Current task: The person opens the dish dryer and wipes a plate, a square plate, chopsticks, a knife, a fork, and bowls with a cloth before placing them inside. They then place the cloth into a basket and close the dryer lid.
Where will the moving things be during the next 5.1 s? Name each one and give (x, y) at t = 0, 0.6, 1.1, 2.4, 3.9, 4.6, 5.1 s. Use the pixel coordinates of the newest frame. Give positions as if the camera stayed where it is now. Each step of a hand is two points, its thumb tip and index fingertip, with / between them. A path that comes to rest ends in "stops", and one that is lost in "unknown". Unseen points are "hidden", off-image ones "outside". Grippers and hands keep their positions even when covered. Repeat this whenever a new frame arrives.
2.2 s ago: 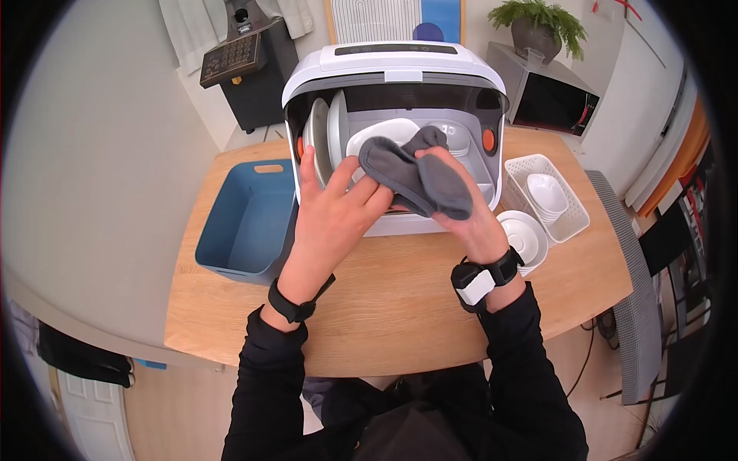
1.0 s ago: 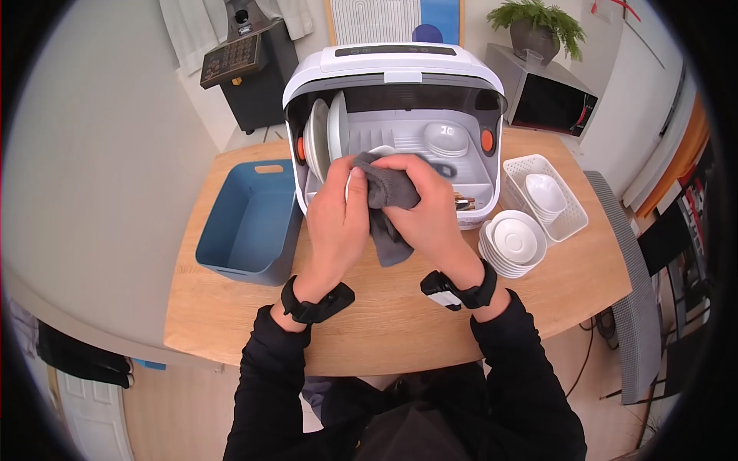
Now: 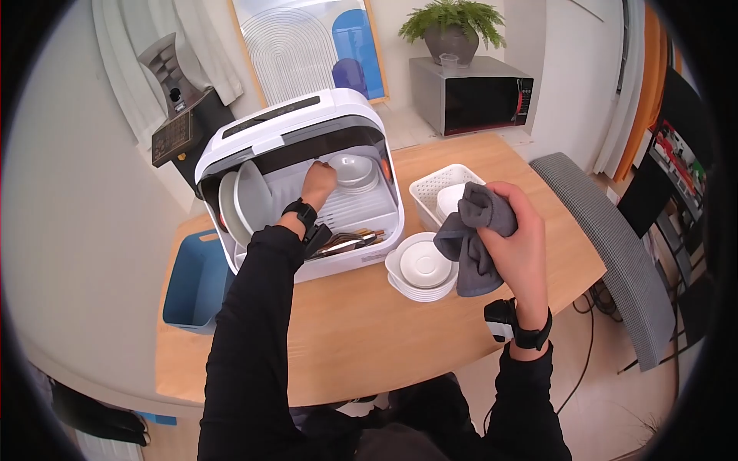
gray cloth: (474, 234) (489, 233) (511, 233) (518, 217) (273, 224) (279, 245) (283, 257)
small white square bowl: (453, 199) (453, 199) (453, 199) (461, 190) (249, 217) (255, 237) (266, 248)
left hand: (325, 163)/(327, 170) (333, 173)/(328, 173) (339, 171)/(331, 176) (451, 172)/(442, 163) (232, 224)/(225, 210) (240, 246)/(238, 225) (260, 254)/(258, 234)
right hand: (483, 224)/(488, 189) (498, 225)/(504, 193) (520, 223)/(530, 193) (527, 201)/(541, 177) (270, 222)/(280, 195) (283, 239)/(274, 205) (289, 249)/(272, 224)

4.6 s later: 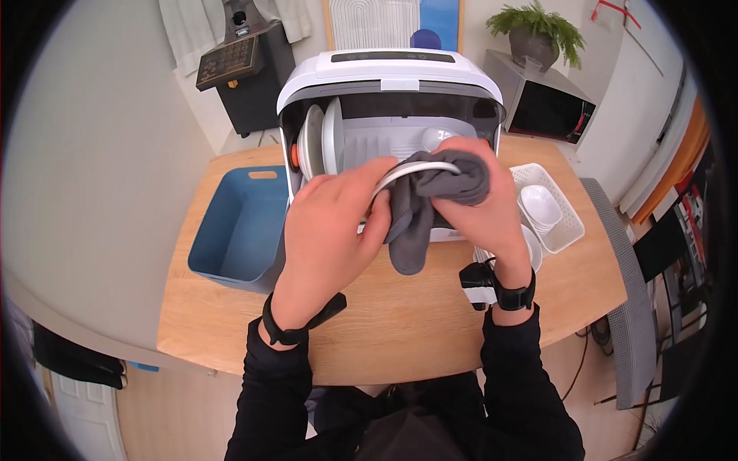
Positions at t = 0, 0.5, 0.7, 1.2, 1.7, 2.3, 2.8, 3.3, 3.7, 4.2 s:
gray cloth: (427, 201) (421, 216) (425, 188) (419, 190) (438, 177) (419, 191) (412, 188) (430, 221) (454, 283) (465, 313)
small white square bowl: (413, 184) (415, 195) (421, 166) (415, 170) (421, 180) (388, 177) (402, 158) (442, 183) (462, 249) (463, 314)
left hand: (376, 191)/(391, 163) (384, 206)/(393, 182) (377, 197)/(385, 173) (370, 197)/(380, 172) (367, 177)/(371, 195) (343, 152)/(369, 150) (374, 177)/(382, 173) (399, 207)/(408, 194) (415, 273)/(424, 264) (419, 273)/(417, 251)
right hand: (431, 194)/(436, 152) (427, 208)/(420, 174) (432, 191)/(431, 154) (426, 190)/(426, 141) (436, 187)/(439, 164) (434, 218)/(419, 179) (416, 222)/(407, 171) (437, 194)/(430, 150) (457, 234)/(443, 225) (452, 279)/(451, 246)

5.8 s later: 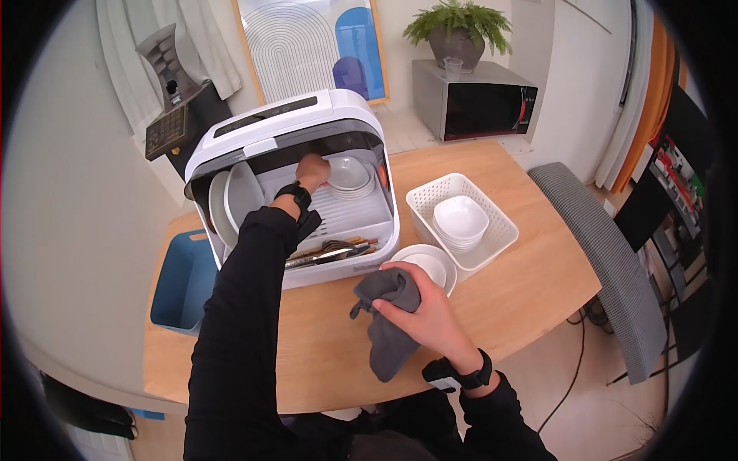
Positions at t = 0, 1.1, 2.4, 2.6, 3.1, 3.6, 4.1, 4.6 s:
gray cloth: (389, 317) (402, 310) (497, 227) (499, 217) (284, 241) (270, 267) (293, 258) (293, 259)
small white square bowl: (460, 218) (460, 218) (455, 204) (439, 206) (266, 282) (250, 293) (262, 259) (260, 257)
left hand: (328, 161)/(326, 171) (336, 173)/(335, 168) (440, 188)/(435, 181) (415, 190)/(409, 180) (254, 261)/(253, 255) (248, 272)/(247, 260) (260, 274)/(254, 253) (255, 269)/(249, 252)
right hand: (379, 303)/(387, 268) (399, 295)/(411, 258) (502, 208)/(515, 185) (504, 184)/(522, 168) (273, 254)/(287, 203) (259, 281)/(261, 235) (277, 246)/(287, 230) (275, 240)/(288, 224)

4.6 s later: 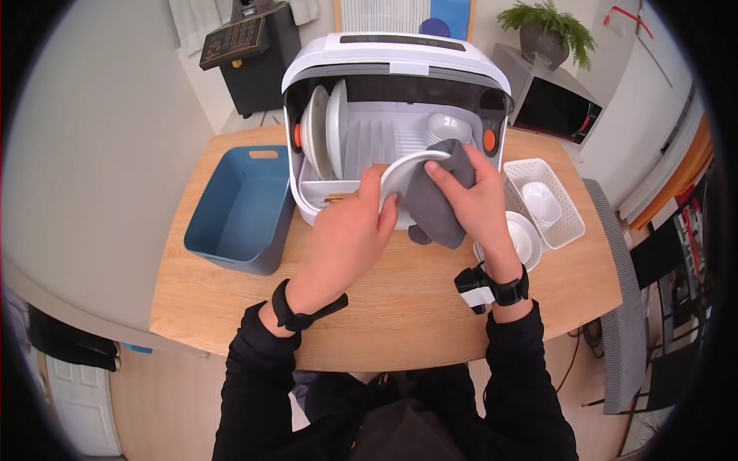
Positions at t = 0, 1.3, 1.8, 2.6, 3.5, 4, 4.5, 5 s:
gray cloth: (437, 196) (428, 197) (431, 213) (409, 173) (456, 161) (448, 179) (580, 183) (576, 189)
small white square bowl: (409, 184) (407, 183) (420, 175) (413, 166) (418, 169) (423, 180) (450, 125) (464, 127)
left hand: (384, 199)/(382, 177) (377, 199)/(375, 174) (394, 197)/(399, 182) (390, 186)/(379, 178) (395, 193)/(381, 169) (384, 184)/(381, 172) (417, 129)/(417, 130) (434, 121)/(434, 128)
right hand: (426, 170)/(435, 158) (431, 180)/(427, 155) (426, 164)/(422, 160) (408, 196)/(418, 149) (456, 152)/(460, 126) (441, 186)/(453, 152) (579, 176)/(595, 157) (580, 195)/(582, 177)

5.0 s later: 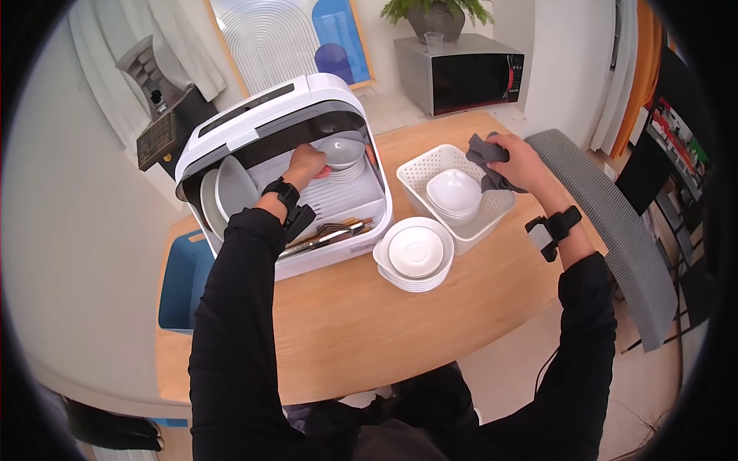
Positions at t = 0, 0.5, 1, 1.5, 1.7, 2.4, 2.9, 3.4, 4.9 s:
gray cloth: (487, 159) (483, 158) (483, 160) (482, 160) (480, 161) (478, 159) (473, 146) (278, 212) (262, 202)
small white square bowl: (453, 190) (453, 190) (453, 190) (453, 190) (453, 190) (455, 186) (386, 193) (239, 265) (233, 235)
left hand: (321, 155)/(324, 162) (320, 161)/(321, 171) (319, 161)/(316, 170) (378, 171)/(373, 169) (424, 174)/(416, 170) (435, 176)/(426, 175) (358, 181)/(351, 177) (224, 249)/(224, 241) (228, 245)/(215, 215)
right hand: (494, 164)/(489, 144) (493, 166)/(484, 147) (493, 168)/(483, 151) (491, 170)/(483, 151) (490, 167)/(482, 152) (489, 166)/(480, 153) (479, 155)/(471, 136) (273, 218)/(282, 189) (254, 218)/(250, 183)

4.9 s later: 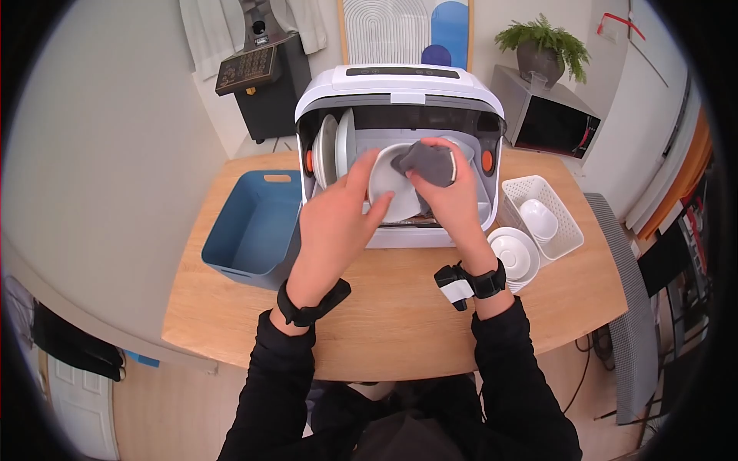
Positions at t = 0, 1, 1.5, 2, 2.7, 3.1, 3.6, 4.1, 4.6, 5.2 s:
gray cloth: (427, 165) (409, 189) (422, 174) (390, 215) (443, 176) (427, 180) (411, 190) (405, 183) (561, 186) (565, 203)
small white square bowl: (394, 184) (389, 202) (384, 191) (371, 190) (380, 191) (397, 205) (396, 229) (400, 226) (424, 151) (452, 144)
left hand: (376, 193)/(378, 157) (378, 204)/(386, 180) (374, 179)/(365, 165) (365, 179)/(361, 168) (365, 183)/(359, 161) (381, 183)/(377, 165) (375, 202)/(383, 183) (378, 197)/(369, 188) (406, 149)/(396, 142) (429, 135)/(428, 137)
right hand: (410, 177)/(421, 142) (402, 205)/(396, 159) (415, 174)/(440, 146) (388, 224)/(386, 198) (431, 171)/(446, 149) (433, 158)/(401, 155) (392, 215)/(386, 164) (399, 197)/(403, 155) (554, 173)/(572, 157) (563, 203)/(573, 195)

